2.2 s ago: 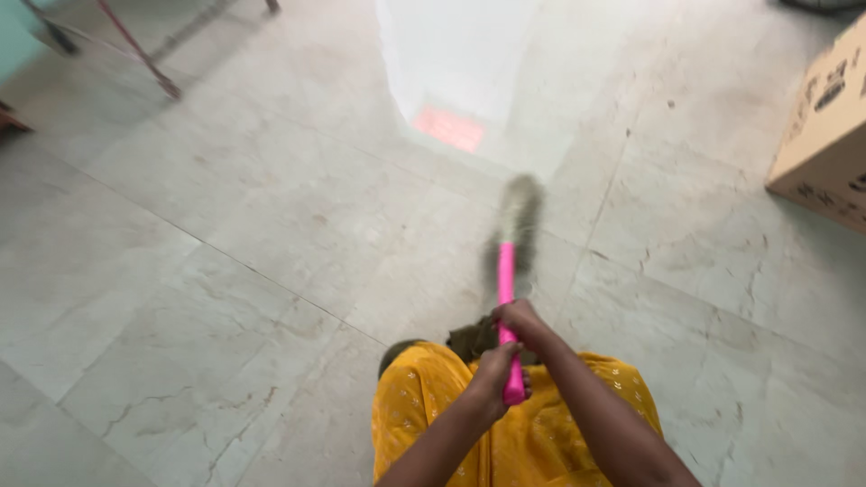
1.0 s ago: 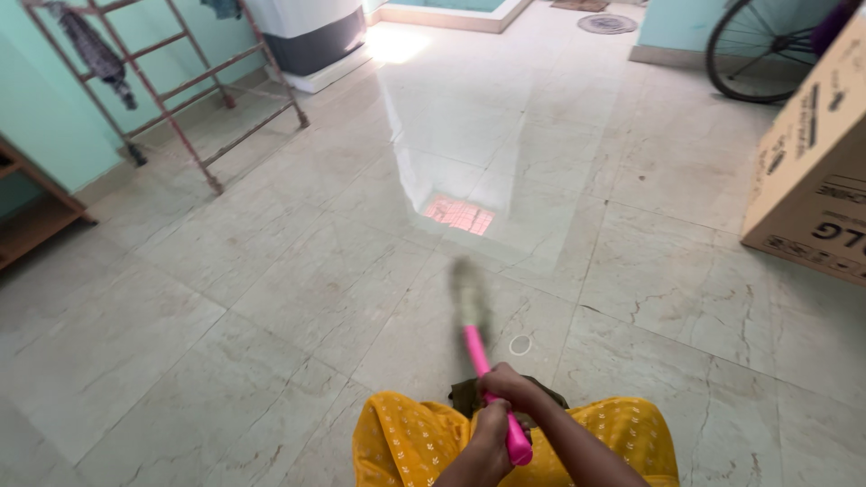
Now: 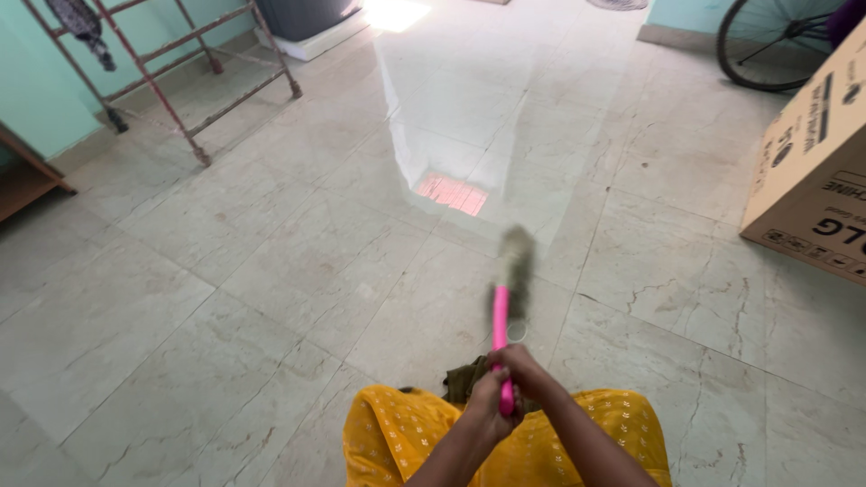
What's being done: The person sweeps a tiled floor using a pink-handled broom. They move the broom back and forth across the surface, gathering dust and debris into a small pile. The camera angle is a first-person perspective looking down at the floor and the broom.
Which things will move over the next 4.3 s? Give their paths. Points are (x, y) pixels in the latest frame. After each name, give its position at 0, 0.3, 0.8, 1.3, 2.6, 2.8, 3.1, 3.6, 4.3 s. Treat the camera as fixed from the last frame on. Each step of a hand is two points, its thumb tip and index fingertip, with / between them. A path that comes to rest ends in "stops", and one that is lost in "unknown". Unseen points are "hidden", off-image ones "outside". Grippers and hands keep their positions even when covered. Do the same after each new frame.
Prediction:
pink-handled grass broom: (501, 314) (428, 332) (523, 282) (454, 325) (424, 346) (459, 320) (550, 299) (448, 332) (552, 272)
left hand: (504, 367)/(511, 376) (467, 374)/(487, 391) (521, 352)/(531, 366) (494, 372)/(499, 375) (496, 388)/(497, 390) (503, 382)/(501, 381) (533, 343)/(538, 349) (491, 378)/(496, 380) (537, 320)/(540, 324)
right hand: (490, 359)/(490, 363) (445, 380)/(445, 372) (520, 330)/(522, 326) (461, 352)/(464, 352) (437, 361)/(439, 364) (457, 340)/(465, 329) (522, 325)/(518, 335) (459, 367)/(460, 374) (527, 301)/(529, 304)

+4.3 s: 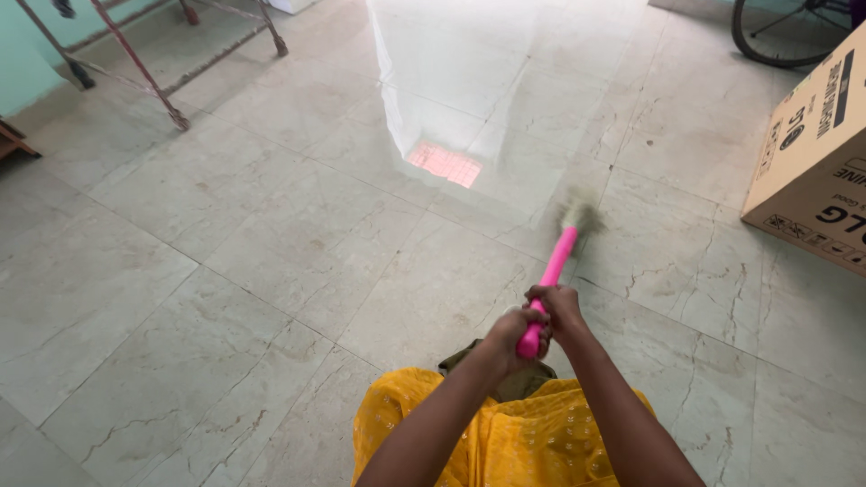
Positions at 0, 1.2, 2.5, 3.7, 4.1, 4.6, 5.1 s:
pink-handled grass broom: (558, 262) (559, 313) (531, 283) (441, 222) (431, 216) (535, 288) (440, 306)
left hand: (541, 314)/(544, 318) (551, 388)/(549, 389) (537, 360)/(538, 363) (475, 290)/(473, 292) (483, 290)/(489, 287) (541, 377)/(541, 381) (510, 387)/(515, 388)
right hand: (529, 291)/(531, 294) (534, 351)/(535, 348) (517, 320)/(521, 312) (453, 272)/(459, 258) (443, 260)/(456, 241) (522, 334)/(523, 334) (455, 346)/(453, 330)

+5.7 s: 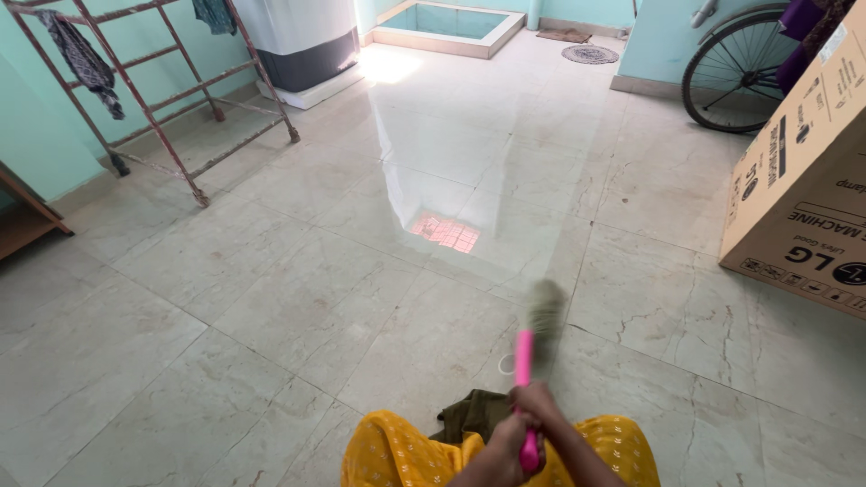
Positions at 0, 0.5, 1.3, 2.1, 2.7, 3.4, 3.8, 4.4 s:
pink-handled grass broom: (524, 361) (428, 355) (449, 347) (565, 325) (411, 361) (528, 293) (398, 336) (530, 320)
left hand: (537, 419)/(536, 427) (486, 404)/(495, 413) (494, 406)/(497, 412) (551, 382)/(551, 388) (448, 395)/(472, 412) (517, 321)/(524, 332) (417, 362)/(443, 378) (518, 360)/(526, 373)
right hand: (509, 395)/(512, 399) (444, 390)/(446, 378) (464, 394)/(464, 391) (541, 357)/(540, 363) (429, 397)/(429, 385) (516, 315)/(516, 319) (412, 374)/(416, 359) (516, 347)/(531, 344)

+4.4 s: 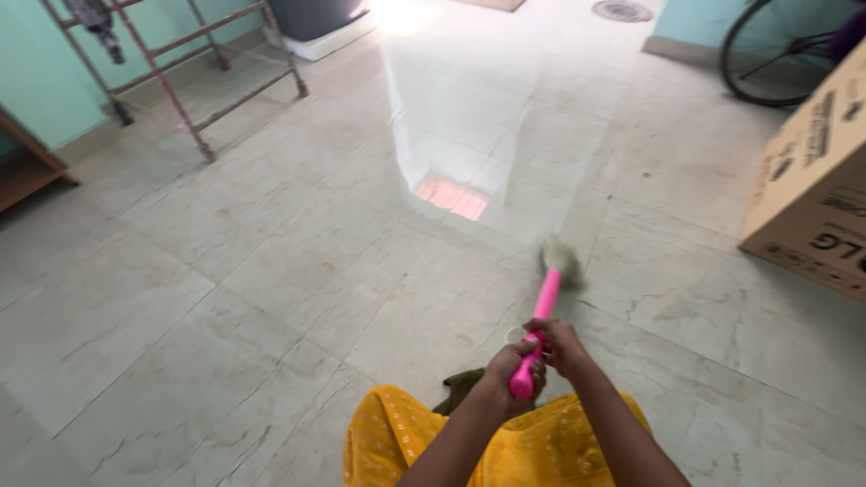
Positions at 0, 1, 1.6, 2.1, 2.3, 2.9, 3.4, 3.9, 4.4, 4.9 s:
pink-handled grass broom: (547, 300) (519, 285) (435, 330) (511, 281) (566, 291) (409, 322) (533, 308) (447, 336) (479, 307) (514, 313)
left hand: (532, 340)/(540, 354) (527, 334)/(530, 341) (472, 366)/(484, 372) (528, 343)/(532, 352) (549, 318)/(553, 327) (439, 356)/(457, 370) (537, 359)/(541, 369) (480, 379)/(492, 387) (537, 379)/(537, 383) (520, 357)/(524, 364)
right hand: (531, 327)/(545, 324) (515, 311)/(512, 315) (451, 358)/(449, 364) (504, 321)/(508, 315) (543, 310)/(542, 313) (424, 361)/(430, 343) (521, 339)/(519, 345) (454, 375)/(456, 379) (489, 353)/(492, 338) (504, 346)/(505, 349)

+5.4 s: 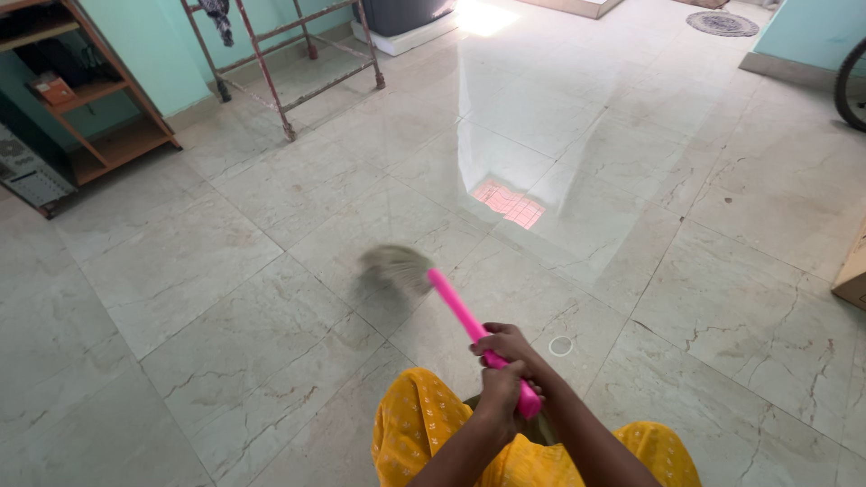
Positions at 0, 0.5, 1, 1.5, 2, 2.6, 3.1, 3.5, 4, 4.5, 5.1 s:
pink-handled grass broom: (460, 310) (642, 321) (477, 314) (598, 261) (525, 282) (519, 297) (578, 340) (496, 311) (607, 291) (497, 262) (592, 249)
left hand: (528, 366)/(526, 367) (629, 368)/(625, 370) (526, 371)/(527, 372) (598, 328)/(599, 333) (541, 334)/(543, 340) (566, 363)/(569, 367) (585, 394)/(589, 403) (535, 344)/(551, 366) (570, 316)/(587, 349) (508, 314)/(545, 339) (572, 287)/(575, 307)
right hand: (475, 349)/(483, 328) (616, 345)/(615, 350) (485, 353)/(486, 344) (574, 299)/(582, 296) (517, 324)/(520, 325) (523, 339)/(533, 317) (563, 376)/(562, 376) (512, 347)/(517, 328) (583, 328)/(585, 328) (513, 319)/(517, 297) (571, 286)/(577, 282)

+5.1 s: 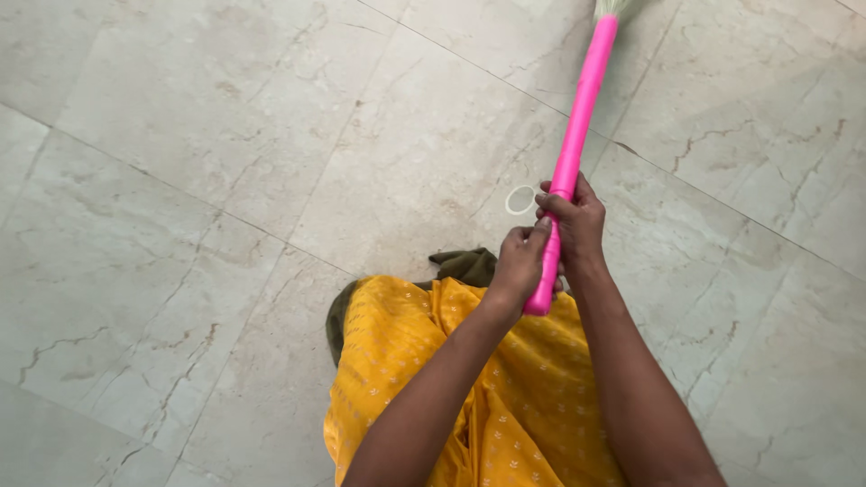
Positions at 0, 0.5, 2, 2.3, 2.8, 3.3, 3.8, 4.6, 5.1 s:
pink-handled grass broom: (579, 122) (423, 131) (529, 129) (577, 138) (438, 152) (558, 148) (394, 269) (495, 308) (473, 327)
left hand: (544, 217)/(545, 236) (452, 216)/(489, 233) (516, 248)/(515, 256) (563, 239)/(560, 249) (497, 273)/(502, 278) (539, 262)/(539, 275) (492, 378)/(491, 378) (525, 406)/(519, 408) (529, 443)/(528, 443)
right hand: (540, 197)/(548, 179) (450, 217)/(456, 170) (491, 204)/(532, 161) (541, 204)/(559, 177) (460, 238)/(467, 182) (521, 228)/(532, 205) (434, 340)/(431, 285) (487, 348)/(485, 343) (476, 369)/(483, 320)

